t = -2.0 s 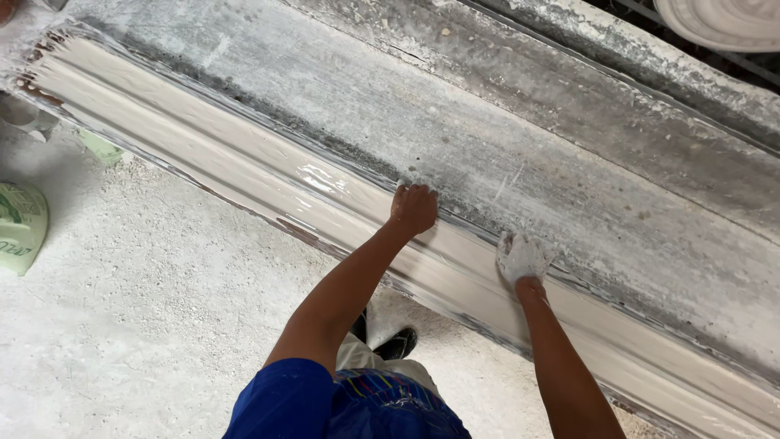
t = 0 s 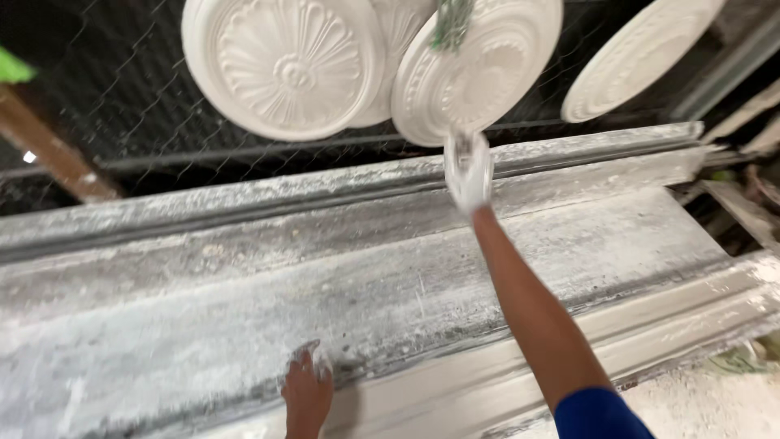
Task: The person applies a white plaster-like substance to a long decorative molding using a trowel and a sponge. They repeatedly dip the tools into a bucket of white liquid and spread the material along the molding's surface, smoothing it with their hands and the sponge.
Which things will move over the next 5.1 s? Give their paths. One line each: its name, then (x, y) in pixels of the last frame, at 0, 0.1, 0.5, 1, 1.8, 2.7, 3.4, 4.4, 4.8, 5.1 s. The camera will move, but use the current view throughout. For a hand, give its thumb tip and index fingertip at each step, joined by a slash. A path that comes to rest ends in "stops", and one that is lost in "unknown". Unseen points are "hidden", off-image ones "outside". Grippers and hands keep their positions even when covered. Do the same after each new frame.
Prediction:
thin green string loop: hidden hidden hidden (477, 8) outside outside outside outside outside outside
left hand: (326, 365)/(316, 344) (328, 363)/(320, 342) (341, 359)/(335, 336) (358, 358)/(349, 329) outside outside outside outside outside outside
right hand: (458, 140)/(457, 137) (466, 59)/(468, 51) (463, 28)/(459, 26) outside outside outside outside outside outside outside

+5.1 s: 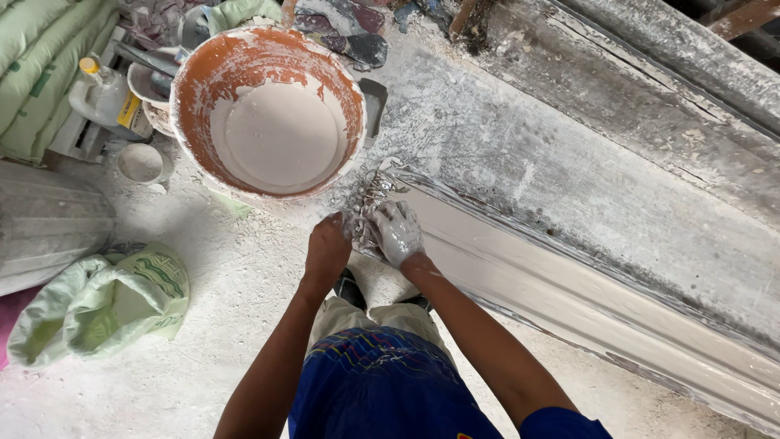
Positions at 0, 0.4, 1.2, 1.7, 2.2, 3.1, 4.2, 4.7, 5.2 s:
thin green string loop: (361, 226) (359, 224) (360, 221) (367, 221) (380, 219) (379, 227) hidden hidden hidden
left hand: (347, 231)/(343, 217) (344, 224)/(342, 210) (348, 222)/(346, 206) (346, 220)/(347, 205) (360, 236)/(377, 232) (362, 241)/(371, 237) (374, 218)/(370, 203) (383, 180)/(369, 159) (378, 192)/(365, 173)
right hand: (371, 230)/(373, 218) (374, 233)/(379, 213) (366, 227)/(367, 214) (395, 232)/(395, 227) (401, 252)/(389, 238) (402, 257)/(392, 245) (416, 250)/(410, 228) (402, 190)/(405, 167) (382, 198)/(389, 175)

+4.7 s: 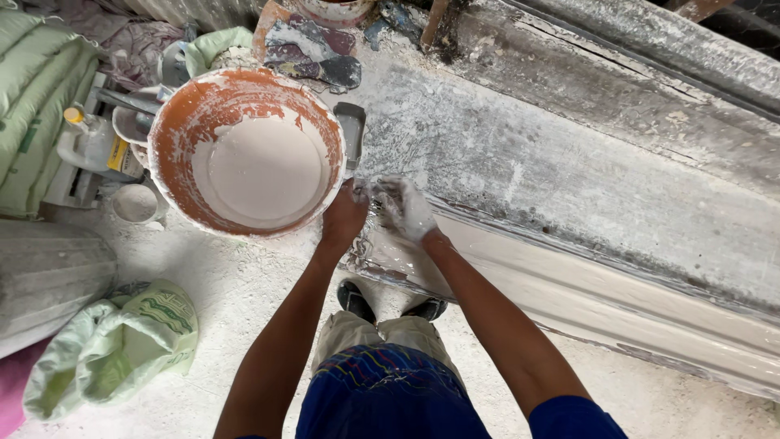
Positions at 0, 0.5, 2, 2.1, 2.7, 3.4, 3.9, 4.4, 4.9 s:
thin green string loop: (370, 191) (359, 205) (378, 207) (378, 206) (375, 206) (377, 202) hidden hidden hidden
left hand: (365, 198)/(348, 178) (361, 211)/(346, 193) (363, 221)/(376, 216) (364, 225)/(379, 222) (368, 233)/(374, 221) (374, 232)/(372, 216) (374, 230)/(373, 213) (333, 249)/(328, 225) (168, 281)/(145, 265)
right hand: (384, 207)/(385, 184) (366, 216)/(371, 192) (394, 213)/(392, 206) (394, 214)/(390, 207) (392, 222)/(389, 211) (394, 244)/(386, 206) (416, 231)/(414, 213) (450, 223)/(449, 207) (327, 193)/(304, 171)

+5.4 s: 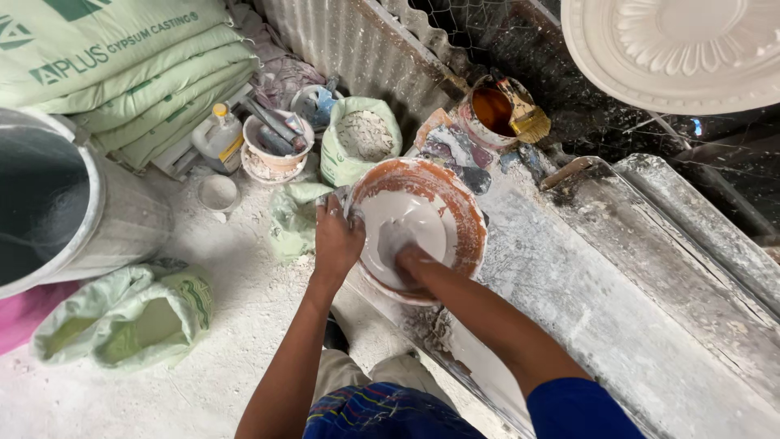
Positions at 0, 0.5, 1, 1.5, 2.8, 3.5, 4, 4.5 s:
left hand: (356, 218)/(337, 193) (356, 214)/(333, 190) (355, 213)/(330, 190) (355, 213)/(329, 190) (357, 215)/(330, 193) (355, 214)/(328, 193) (355, 216)/(326, 195) (342, 211)/(337, 191)
right hand: (383, 242)/(387, 237) (371, 244)/(375, 238) (383, 268)/(389, 264) (383, 250)/(386, 247) (382, 239)/(387, 238) (367, 234)/(367, 223) (381, 266)/(389, 263) (399, 209)/(398, 209)

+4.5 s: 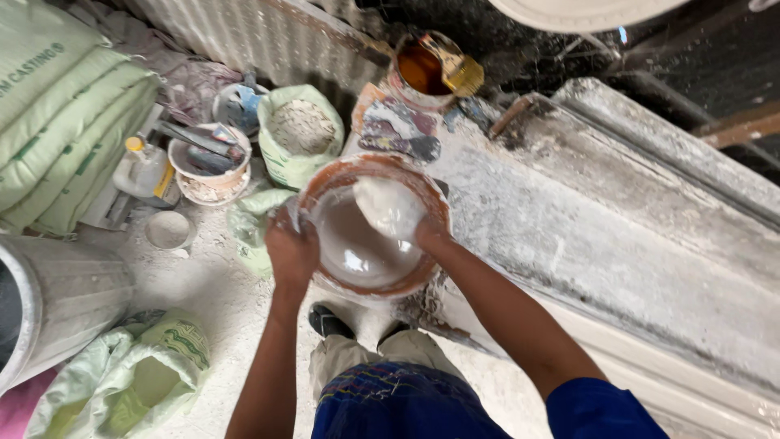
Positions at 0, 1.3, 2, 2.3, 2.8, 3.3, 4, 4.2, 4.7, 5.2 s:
orange plaster bucket: (372, 227) (358, 197) stops
flat orange plastic scraper: (369, 106) (369, 106) (369, 106) (366, 92) (365, 106) (345, 122) (560, 151) (592, 189) (453, 265) (460, 266)
left hand: (304, 219)/(294, 200) (483, 263)/(470, 242) (361, 95)/(353, 74) (344, 111)/(338, 98) (344, 97)/(338, 98) (313, 93)/(309, 104) (552, 141)/(568, 112) (573, 216)/(570, 173) (457, 295)/(448, 274) (477, 302)/(460, 284)
right hand: (362, 202)/(361, 202) (555, 253)/(548, 250) (493, 187)/(493, 174) (468, 174)/(467, 169) (414, 123)/(413, 119) (417, 126)/(415, 125) (536, 166)/(534, 153) (559, 206)/(556, 199) (443, 285)/(451, 260) (435, 283)/(433, 264)

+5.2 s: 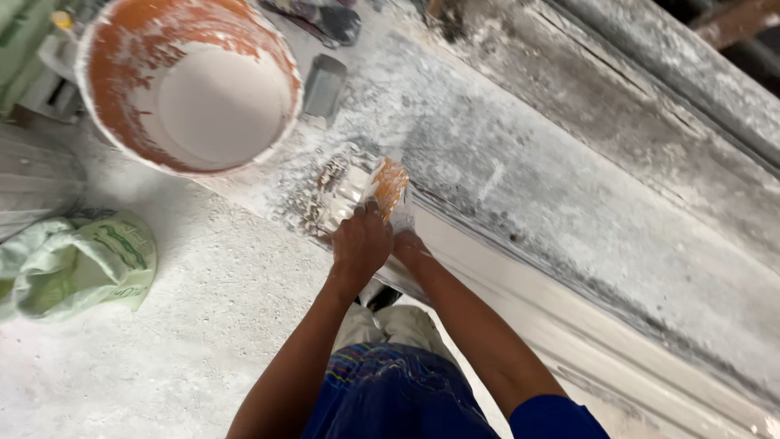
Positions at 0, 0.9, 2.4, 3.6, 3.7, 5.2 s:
flat orange plastic scraper: (388, 191) (525, 298) outside outside outside outside
left hand: (385, 226)/(370, 206) (555, 357)/(543, 338) outside outside outside outside
right hand: (369, 213)/(370, 194) (492, 329)/(490, 307) outside outside outside outside

